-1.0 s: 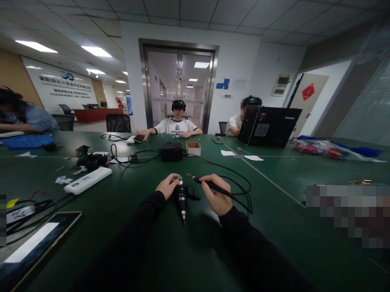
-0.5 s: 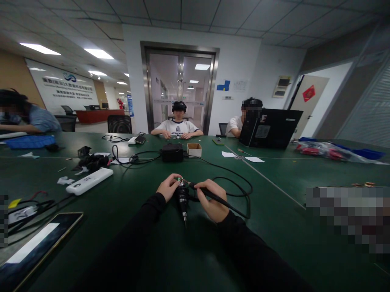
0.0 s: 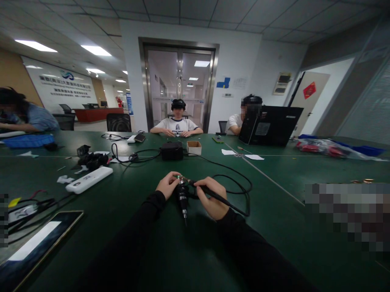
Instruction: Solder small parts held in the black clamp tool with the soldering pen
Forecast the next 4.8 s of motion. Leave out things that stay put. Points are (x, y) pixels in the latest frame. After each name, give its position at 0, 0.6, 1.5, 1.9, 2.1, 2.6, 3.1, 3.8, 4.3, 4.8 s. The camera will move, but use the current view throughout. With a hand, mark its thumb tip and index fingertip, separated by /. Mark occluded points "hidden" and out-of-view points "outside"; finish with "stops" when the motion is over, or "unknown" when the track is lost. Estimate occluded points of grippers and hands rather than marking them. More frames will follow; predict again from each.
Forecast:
black soldering pen: (207, 191) (206, 191) (208, 190) (205, 192) (206, 191) (206, 191) (215, 185) stops
black cylindrical clamp tool: (183, 197) (183, 197) (183, 196) (183, 197) (183, 197) (183, 197) (182, 197) (184, 197) (153, 182) (108, 177)
left hand: (179, 180)/(180, 176) (180, 180)/(180, 176) (180, 181)/(180, 176) (180, 181)/(180, 176) (180, 181)/(179, 175) (179, 181)/(179, 176) (178, 180)/(179, 177) (192, 197)/(181, 180) (155, 186)/(154, 171) (114, 180)/(103, 170)
right hand: (200, 186)/(195, 188) (198, 187)/(193, 189) (201, 187)/(196, 189) (198, 188)/(194, 190) (199, 188)/(195, 190) (199, 188)/(195, 190) (208, 181)/(204, 183) stops

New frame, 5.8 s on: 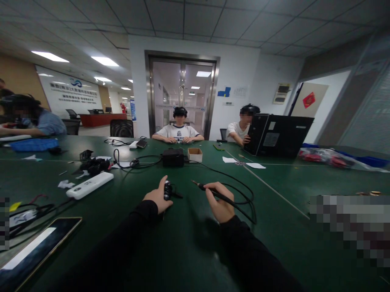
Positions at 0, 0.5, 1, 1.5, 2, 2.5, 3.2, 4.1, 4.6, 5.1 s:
black soldering pen: (214, 192) (215, 191) (213, 192) (209, 198) stops
black cylindrical clamp tool: (166, 195) (184, 206) stops
left hand: (171, 201)/(164, 178) (190, 194)/(173, 185) (181, 184)/(184, 186) (183, 187)/(183, 181) stops
right hand: (209, 188)/(205, 189) (211, 187)/(206, 188) (207, 189)/(203, 190) (202, 193)/(198, 195) stops

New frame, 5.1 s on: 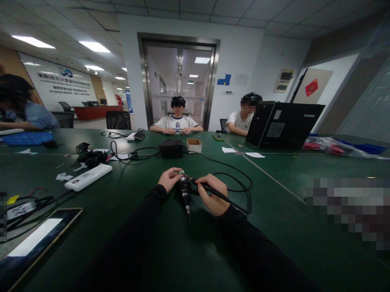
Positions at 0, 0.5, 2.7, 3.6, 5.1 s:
black soldering pen: (208, 188) (213, 183) (214, 182) (215, 181) (213, 184)
black cylindrical clamp tool: (186, 194) (185, 193) (118, 176) (188, 192) (190, 194)
left hand: (183, 176)/(182, 172) (181, 175)/(182, 174) (127, 181)/(117, 184) (196, 205)/(185, 206) (187, 177)/(187, 172)
right hand: (201, 184)/(197, 185) (206, 180)/(202, 181) (207, 178)/(203, 179) (208, 177)/(204, 179) (206, 180)/(202, 183)

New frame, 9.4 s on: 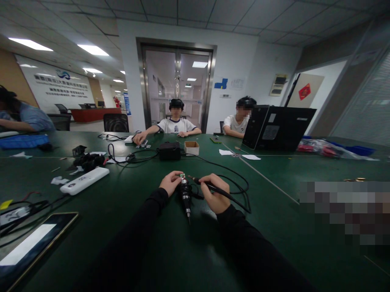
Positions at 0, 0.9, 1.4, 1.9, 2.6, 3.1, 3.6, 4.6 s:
left hand: (183, 179)/(183, 174) (180, 181)/(183, 181) (180, 183)/(182, 183) (180, 184)/(182, 183) (180, 184)/(181, 182) (180, 184)/(181, 183) (179, 183)/(180, 183) (184, 198)/(181, 179)

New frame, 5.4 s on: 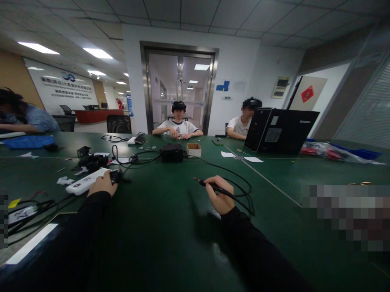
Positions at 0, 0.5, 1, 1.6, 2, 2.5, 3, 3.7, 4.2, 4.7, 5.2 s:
black cylindrical clamp tool: (112, 179) hidden hidden (170, 191) (179, 198) (182, 197) stops
right hand: (209, 183)/(205, 185) (209, 183)/(206, 185) (209, 183)/(206, 185) (209, 182)/(205, 185) (209, 182)/(206, 184) (209, 182)/(206, 185) (207, 181)/(203, 182) (203, 182)/(201, 181) (201, 184)/(199, 182) (201, 186)/(198, 186) (201, 187)/(198, 187)

